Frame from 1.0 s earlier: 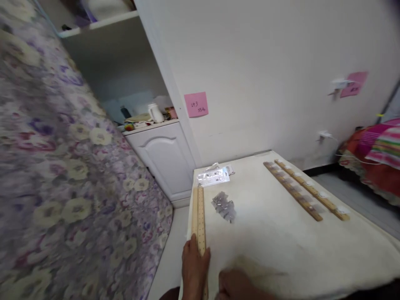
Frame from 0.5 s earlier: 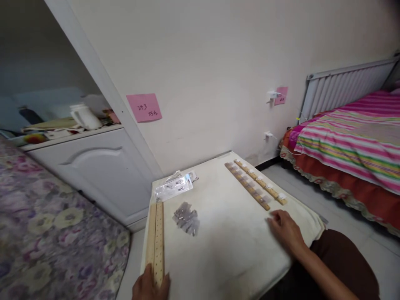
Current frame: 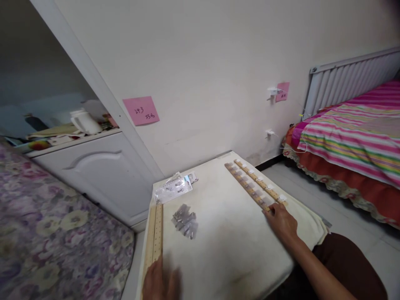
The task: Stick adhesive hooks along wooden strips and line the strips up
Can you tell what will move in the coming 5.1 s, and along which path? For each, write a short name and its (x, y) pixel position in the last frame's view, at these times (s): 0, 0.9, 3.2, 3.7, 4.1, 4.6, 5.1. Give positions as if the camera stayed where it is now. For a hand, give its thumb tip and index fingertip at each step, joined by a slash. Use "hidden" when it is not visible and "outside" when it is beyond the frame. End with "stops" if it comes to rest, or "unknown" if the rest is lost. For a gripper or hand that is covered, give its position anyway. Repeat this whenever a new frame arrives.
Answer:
darker perforated wooden strip: (248, 187) (240, 196) hidden hidden hidden (170, 271) (162, 274)
left hand: (174, 272)/(164, 256) (213, 260)/(208, 242) (203, 222)/(194, 212) (202, 228)/(194, 215) (190, 249)/(182, 235) (158, 293)/(154, 279) (154, 297)/(152, 281)
right hand: (266, 210)/(270, 212) (247, 219)/(250, 219) unknown

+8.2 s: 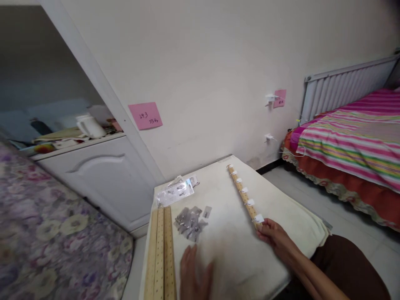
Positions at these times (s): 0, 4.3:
light perforated wooden strip: (246, 199) (195, 269)
left hand: (206, 264)/(195, 248) (192, 294)/(189, 278)
right hand: (257, 226)/(261, 226) outside

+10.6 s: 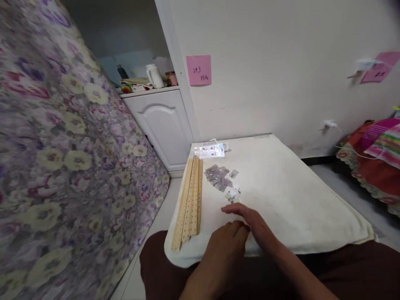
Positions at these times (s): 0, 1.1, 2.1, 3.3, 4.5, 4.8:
light perforated wooden strip: (190, 200) (190, 200) (198, 205) (264, 229) (263, 213) (268, 211)
left hand: (242, 243)/(252, 237) (268, 260)/(272, 255) (206, 233)/(199, 216) (221, 230)/(218, 213) (217, 216)/(213, 203) (217, 215)/(215, 203)
right hand: (243, 209)/(226, 214) (243, 229)/(235, 246) (237, 232)/(235, 230) (306, 261)/(296, 244) (301, 215)/(291, 206) (263, 198)/(259, 199)

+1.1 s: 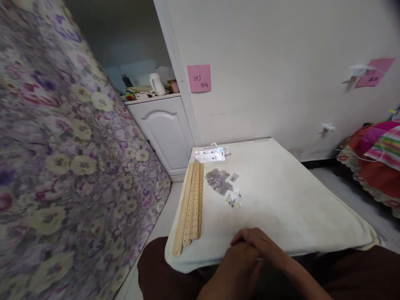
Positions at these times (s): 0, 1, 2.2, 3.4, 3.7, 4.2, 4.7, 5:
light perforated wooden strip: (191, 204) (200, 207) (266, 233) (265, 216) (270, 214) (275, 216) stops
left hand: (268, 262)/(273, 257) (208, 236)/(201, 219) (223, 234)/(219, 216) (219, 219)/(215, 206) (219, 218)/(216, 206) (219, 218)/(218, 208) stops
right hand: (244, 231)/(236, 248) (239, 235)/(237, 234) (308, 266)/(298, 248) (302, 218)/(292, 209) (264, 201)/(260, 202) (244, 205)/(241, 201) (243, 204)/(240, 202) (242, 201)/(242, 200)

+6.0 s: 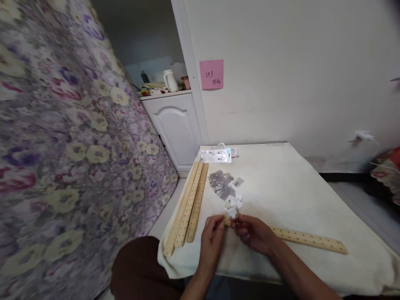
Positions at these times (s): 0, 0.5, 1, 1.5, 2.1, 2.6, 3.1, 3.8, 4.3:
white adhesive hook: (233, 215) (224, 226) (219, 232) (216, 220) stops
left hand: (222, 224)/(225, 219) (221, 226)/(226, 234) (216, 231)/(217, 239) (210, 229)/(213, 228) (212, 234)/(214, 222) stops
right hand: (238, 215)/(234, 221) (230, 227)/(226, 235) (223, 227)/(223, 225) (219, 214)/(218, 216) (219, 213)/(218, 215) (218, 213)/(218, 214) (217, 217)/(216, 214) (217, 216)/(216, 214) (229, 214)/(227, 210)

